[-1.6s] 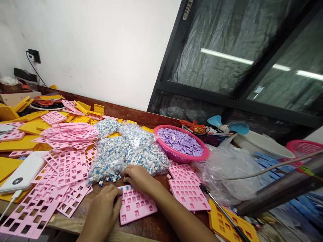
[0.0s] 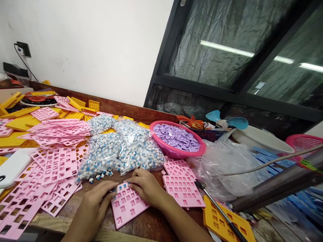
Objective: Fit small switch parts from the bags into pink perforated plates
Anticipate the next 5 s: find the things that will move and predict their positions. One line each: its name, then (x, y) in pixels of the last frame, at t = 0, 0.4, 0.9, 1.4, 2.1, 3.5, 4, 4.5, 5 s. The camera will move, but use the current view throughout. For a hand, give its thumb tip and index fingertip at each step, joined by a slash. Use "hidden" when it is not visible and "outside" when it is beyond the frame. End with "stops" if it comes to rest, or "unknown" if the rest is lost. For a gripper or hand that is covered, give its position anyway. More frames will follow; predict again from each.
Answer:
pink perforated switch plate: (129, 204) (125, 203) (126, 203) (125, 199) (125, 203) (127, 205) (130, 202) stops
left hand: (114, 192)/(120, 187) (118, 193)/(120, 194) (113, 191)/(116, 195) (112, 198)/(118, 195) (105, 183)/(114, 173) (111, 188)/(114, 186) (120, 192)/(123, 195) (122, 190)/(124, 193) (123, 189)/(125, 191)
right hand: (129, 184)/(125, 182) (125, 194)/(123, 179) (118, 171)/(120, 170) (128, 176)/(125, 177) (131, 184)/(125, 184) (118, 177)/(112, 177) (138, 184)/(135, 183) stops

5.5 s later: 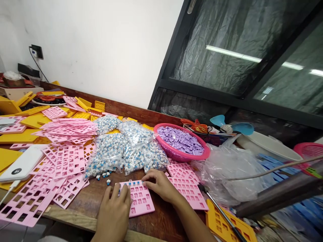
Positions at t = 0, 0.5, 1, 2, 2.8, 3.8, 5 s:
pink perforated switch plate: (135, 198) (131, 199) (124, 205) (131, 199) (130, 196) (120, 203) (128, 201)
left hand: (126, 198)/(131, 190) (106, 182)/(110, 179) (95, 180)/(99, 179) (120, 196)/(126, 197) (123, 215)/(129, 203) (98, 178)/(102, 178) (117, 198)/(122, 197)
right hand: (143, 183)/(141, 183) (137, 180)/(136, 180) (108, 185)/(103, 182) (131, 191)/(129, 189) (131, 188)/(129, 189) (106, 176)/(103, 176) (130, 190)/(127, 187)

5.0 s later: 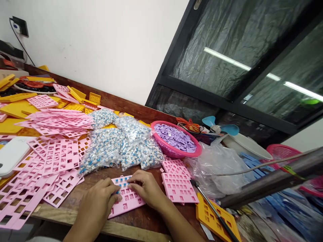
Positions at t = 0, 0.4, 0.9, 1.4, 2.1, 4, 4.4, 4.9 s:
left hand: (116, 193)/(121, 192) (117, 192)/(120, 192) (114, 191)/(120, 195) (115, 200)/(120, 199) (92, 171)/(89, 161) unknown
right hand: (129, 185)/(126, 182) (130, 186)/(127, 188) (130, 181)/(128, 180) (131, 170)/(129, 172) (115, 141)/(118, 139) (226, 200)/(228, 201) (141, 179)/(140, 179) (121, 172)/(118, 170)

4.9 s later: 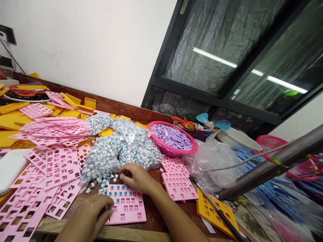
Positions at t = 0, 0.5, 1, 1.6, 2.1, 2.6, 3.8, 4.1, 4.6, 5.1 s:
left hand: (110, 209)/(115, 209) (113, 207)/(113, 210) (120, 209)/(113, 214) (119, 207)/(120, 211) (120, 205)/(119, 209) (120, 218)/(121, 206) (109, 215)/(116, 214) (108, 219)/(119, 214) (115, 217)/(116, 218) (107, 218)/(115, 218)
right hand: (123, 178)/(119, 176) (135, 194)/(136, 189) (138, 197)/(137, 194) (139, 195)/(135, 194) (135, 192)/(136, 192) (136, 191)/(137, 192) (118, 181)/(112, 182) (126, 182)/(123, 181) (126, 199)/(122, 199) (125, 200)/(123, 203)

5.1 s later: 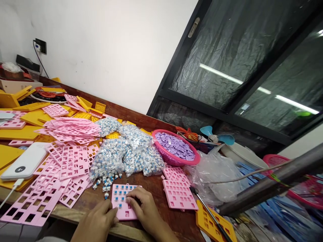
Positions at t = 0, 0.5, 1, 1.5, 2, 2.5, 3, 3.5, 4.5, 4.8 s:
pink perforated switch plate: (126, 202) (125, 202) (121, 207) (125, 203) (135, 201) (134, 202) (135, 202) (128, 202) (127, 203) (133, 202)
left hand: (109, 213)/(117, 215) (110, 207)/(115, 210) (101, 187)/(104, 190) (98, 191)/(105, 185) (131, 199)/(137, 199) (130, 198)/(134, 199) (131, 198)/(134, 201) (107, 197)/(114, 196) (119, 204)/(122, 205) (131, 205)/(130, 205)
right hand: (128, 198)/(125, 201) (127, 199)/(124, 201) (112, 194)/(107, 191) (121, 186)/(118, 185) (144, 193)/(142, 191) (142, 195)/(140, 192) (143, 193)/(139, 191) (141, 191)/(137, 189) (134, 186)/(130, 189) (138, 199)/(135, 194)

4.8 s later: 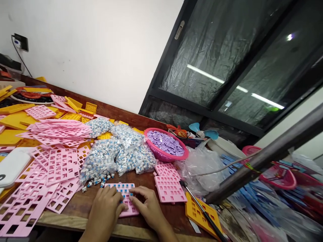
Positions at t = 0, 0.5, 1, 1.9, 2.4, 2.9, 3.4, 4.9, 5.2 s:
pink perforated switch plate: (125, 200) (124, 198) (123, 197) (117, 204) (117, 204) (121, 197) (122, 199) (124, 201) (126, 203)
left hand: (124, 203)/(122, 203) (121, 200)/(123, 201) (122, 198)/(122, 203) (112, 198)/(113, 201) (85, 188)/(87, 187) (120, 209)/(128, 206) (120, 211)/(127, 208) (122, 216)/(127, 211) (103, 195)/(107, 189)
right hand: (130, 196)/(128, 192) (130, 196)/(126, 196) (131, 197)/(125, 198) (98, 180)/(94, 182) (107, 181)/(106, 183) (129, 201)/(126, 205) (128, 204)/(126, 204) (138, 199)/(136, 196) (136, 204)/(134, 205)

